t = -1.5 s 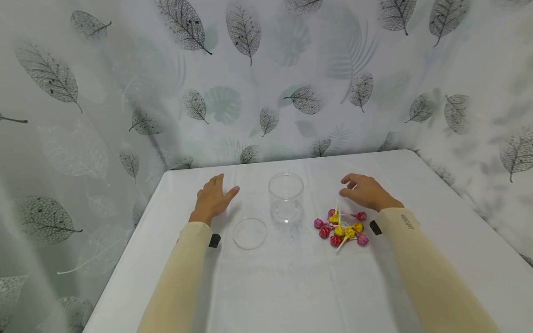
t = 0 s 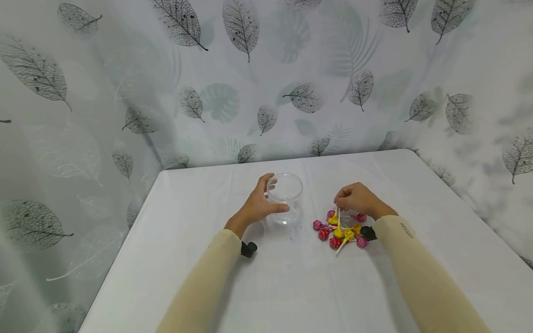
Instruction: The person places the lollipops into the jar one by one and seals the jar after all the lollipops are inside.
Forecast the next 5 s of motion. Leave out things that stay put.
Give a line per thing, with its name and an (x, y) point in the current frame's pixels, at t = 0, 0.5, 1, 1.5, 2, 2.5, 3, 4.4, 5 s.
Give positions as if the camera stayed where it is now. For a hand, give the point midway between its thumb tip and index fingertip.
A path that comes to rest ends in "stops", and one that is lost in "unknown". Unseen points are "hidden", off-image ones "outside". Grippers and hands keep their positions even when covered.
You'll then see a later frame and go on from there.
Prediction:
yellow lollipop: (333, 220) (332, 216) (333, 210) (326, 198) (321, 191) (313, 184) (300, 188) (287, 210) (287, 210)
right hand: (337, 202) (342, 201) (348, 196) (344, 186) (340, 180) (333, 175) (319, 180) (331, 187) (347, 213)

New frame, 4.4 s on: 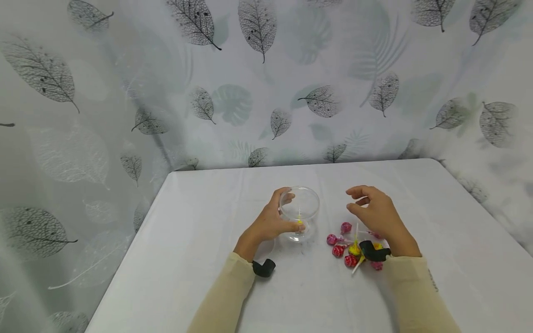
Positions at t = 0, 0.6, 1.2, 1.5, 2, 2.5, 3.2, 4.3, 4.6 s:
dark pink lollipop: (376, 235) (377, 234) (378, 233) (379, 232) (369, 226) (366, 220) (356, 203) (345, 195) (340, 195)
right hand: (349, 199) (366, 229) (368, 230) (373, 223) (377, 220) (376, 216) (371, 200) (362, 191) (358, 191)

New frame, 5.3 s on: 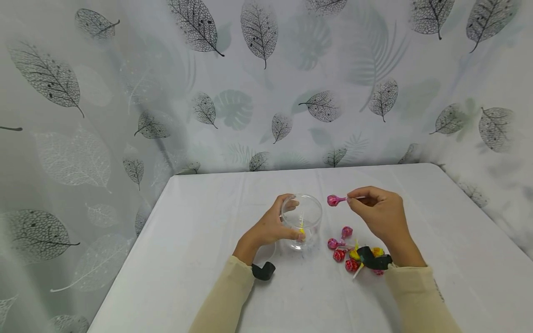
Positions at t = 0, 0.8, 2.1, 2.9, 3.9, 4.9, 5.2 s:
dark pink lollipop: (333, 200) (319, 208) (309, 222) stops
yellow lollipop: (354, 253) (354, 253) (354, 253) (354, 253) (348, 248) (340, 223) (339, 217)
right hand: (351, 197) (335, 204) (332, 203) (356, 230) (356, 235) (355, 215) (356, 210)

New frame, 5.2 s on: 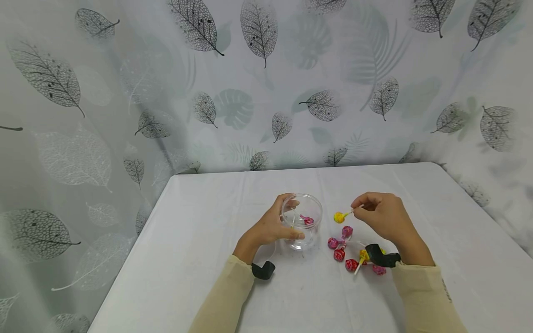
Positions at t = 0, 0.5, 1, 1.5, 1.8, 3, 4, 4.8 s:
yellow lollipop: (339, 216) (336, 209) (329, 206) (322, 208) (318, 210) (304, 229) stops
right hand: (356, 209) (354, 203) (349, 200) (342, 202) (338, 203) (331, 201) (350, 239) (353, 241)

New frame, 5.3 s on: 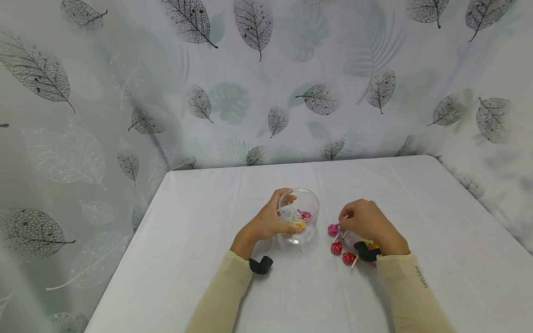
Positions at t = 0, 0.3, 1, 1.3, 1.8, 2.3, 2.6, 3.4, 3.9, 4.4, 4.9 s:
pink lollipop: (333, 229) (331, 222) (331, 210) (330, 204) (330, 198) (323, 197) (318, 198) (308, 207) (307, 233) stops
right hand: (344, 225) (342, 219) (346, 206) (346, 202) (348, 197) (341, 196) (338, 197) (325, 205) (326, 201) (341, 221) (343, 231)

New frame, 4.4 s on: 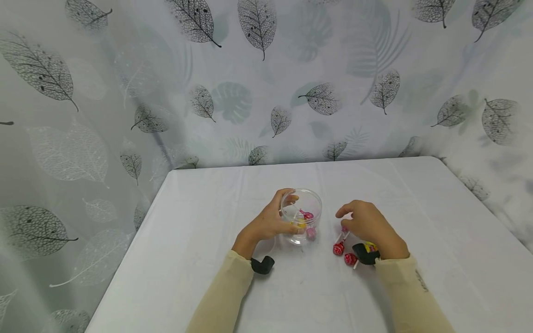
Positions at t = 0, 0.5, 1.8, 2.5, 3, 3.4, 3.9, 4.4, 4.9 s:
pink lollipop: (345, 228) hidden (348, 216) (336, 221) (333, 210) (333, 203) (332, 198) (326, 197) (319, 199)
right hand: (343, 222) (346, 232) (346, 222) (343, 216) (344, 207) (346, 202) (345, 197) (340, 197) (334, 201)

